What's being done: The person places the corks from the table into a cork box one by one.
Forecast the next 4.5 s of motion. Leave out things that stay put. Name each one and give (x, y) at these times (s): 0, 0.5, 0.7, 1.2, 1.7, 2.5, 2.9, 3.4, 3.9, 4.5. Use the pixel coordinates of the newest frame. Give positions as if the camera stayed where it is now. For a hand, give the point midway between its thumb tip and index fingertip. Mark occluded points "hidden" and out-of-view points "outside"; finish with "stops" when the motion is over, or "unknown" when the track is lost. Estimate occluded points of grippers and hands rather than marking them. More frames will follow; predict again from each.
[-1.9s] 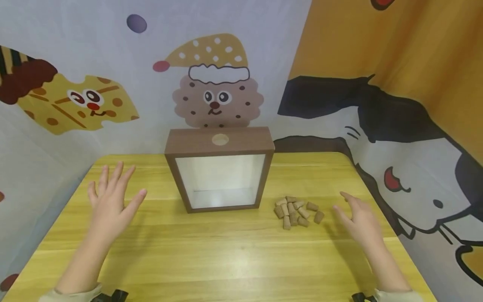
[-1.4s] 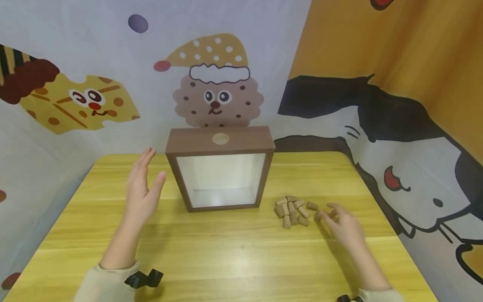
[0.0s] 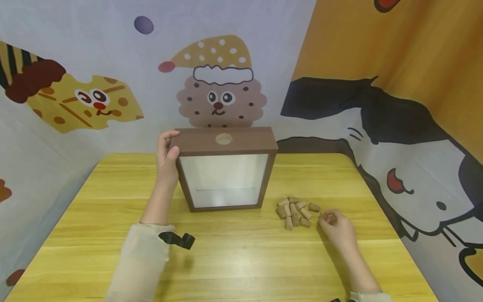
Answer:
brown cork: (322, 216) (323, 200) (319, 188) (297, 158) (271, 135) (229, 125) (225, 135) (205, 204) stops
right hand: (324, 218) (325, 202) (321, 190) (300, 160) (271, 138) (230, 126) (226, 135) (236, 139) (279, 156) (310, 188)

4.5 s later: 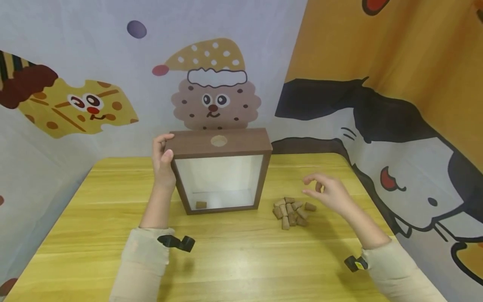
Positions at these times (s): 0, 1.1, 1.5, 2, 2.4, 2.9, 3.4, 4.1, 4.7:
brown cork: (310, 207) (309, 207) (310, 200) (299, 177) (281, 155) (253, 136) (229, 127) (222, 139) (213, 203)
right hand: (306, 187) (310, 208) (311, 202) (301, 177) (284, 157) (254, 138) (230, 128) (222, 132) (245, 143)

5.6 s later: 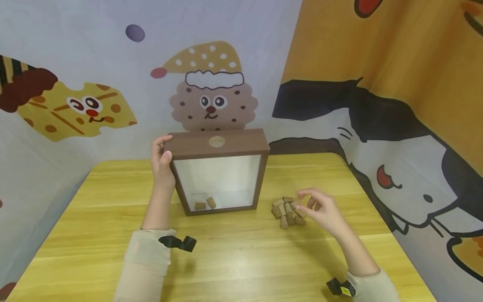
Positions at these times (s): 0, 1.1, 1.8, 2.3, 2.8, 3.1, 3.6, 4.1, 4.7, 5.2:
light tan cork: (300, 212) (300, 213) (300, 203) (292, 189) (269, 163) (250, 144) (224, 131) (215, 133) (226, 195) (226, 195)
right hand: (299, 202) (301, 212) (302, 203) (289, 186) (270, 162) (253, 142) (226, 130) (219, 130) (240, 141) (277, 179)

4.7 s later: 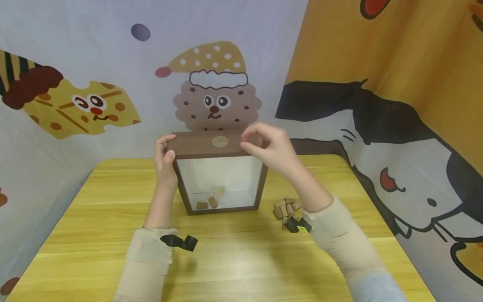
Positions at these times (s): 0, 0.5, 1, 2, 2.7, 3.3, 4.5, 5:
brown cork: (302, 223) (302, 223) (302, 223) (301, 221) (304, 214) (299, 196) (254, 141) (233, 133)
right hand: (243, 142) (279, 180) (296, 207) (300, 222) (305, 215) (300, 197) (255, 142) (233, 133)

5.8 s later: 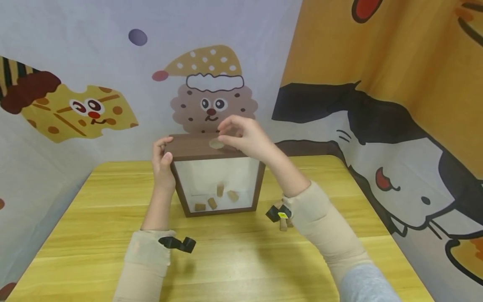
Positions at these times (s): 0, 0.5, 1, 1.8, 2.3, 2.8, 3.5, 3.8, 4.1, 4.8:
tan cork: (294, 206) (294, 206) (294, 206) (294, 206) (293, 206) (294, 207) (299, 199) (297, 193) (290, 183) (253, 146)
right hand: (220, 134) (251, 152) (284, 184) (295, 205) (295, 207) (293, 208) (299, 198) (297, 192) (291, 183) (254, 146)

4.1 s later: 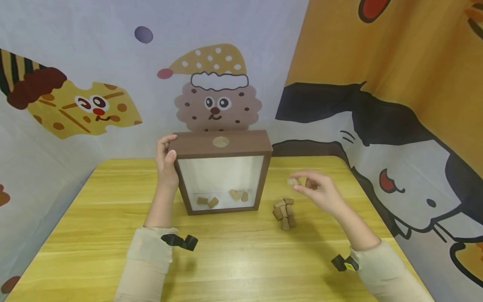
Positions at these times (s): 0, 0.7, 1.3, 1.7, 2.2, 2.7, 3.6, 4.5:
tan cork: (294, 183) (257, 145) (229, 128) (222, 135) (242, 197) stops
right hand: (295, 183) (259, 145) (229, 126) (222, 132) (235, 132) (270, 165) (293, 212) (293, 222)

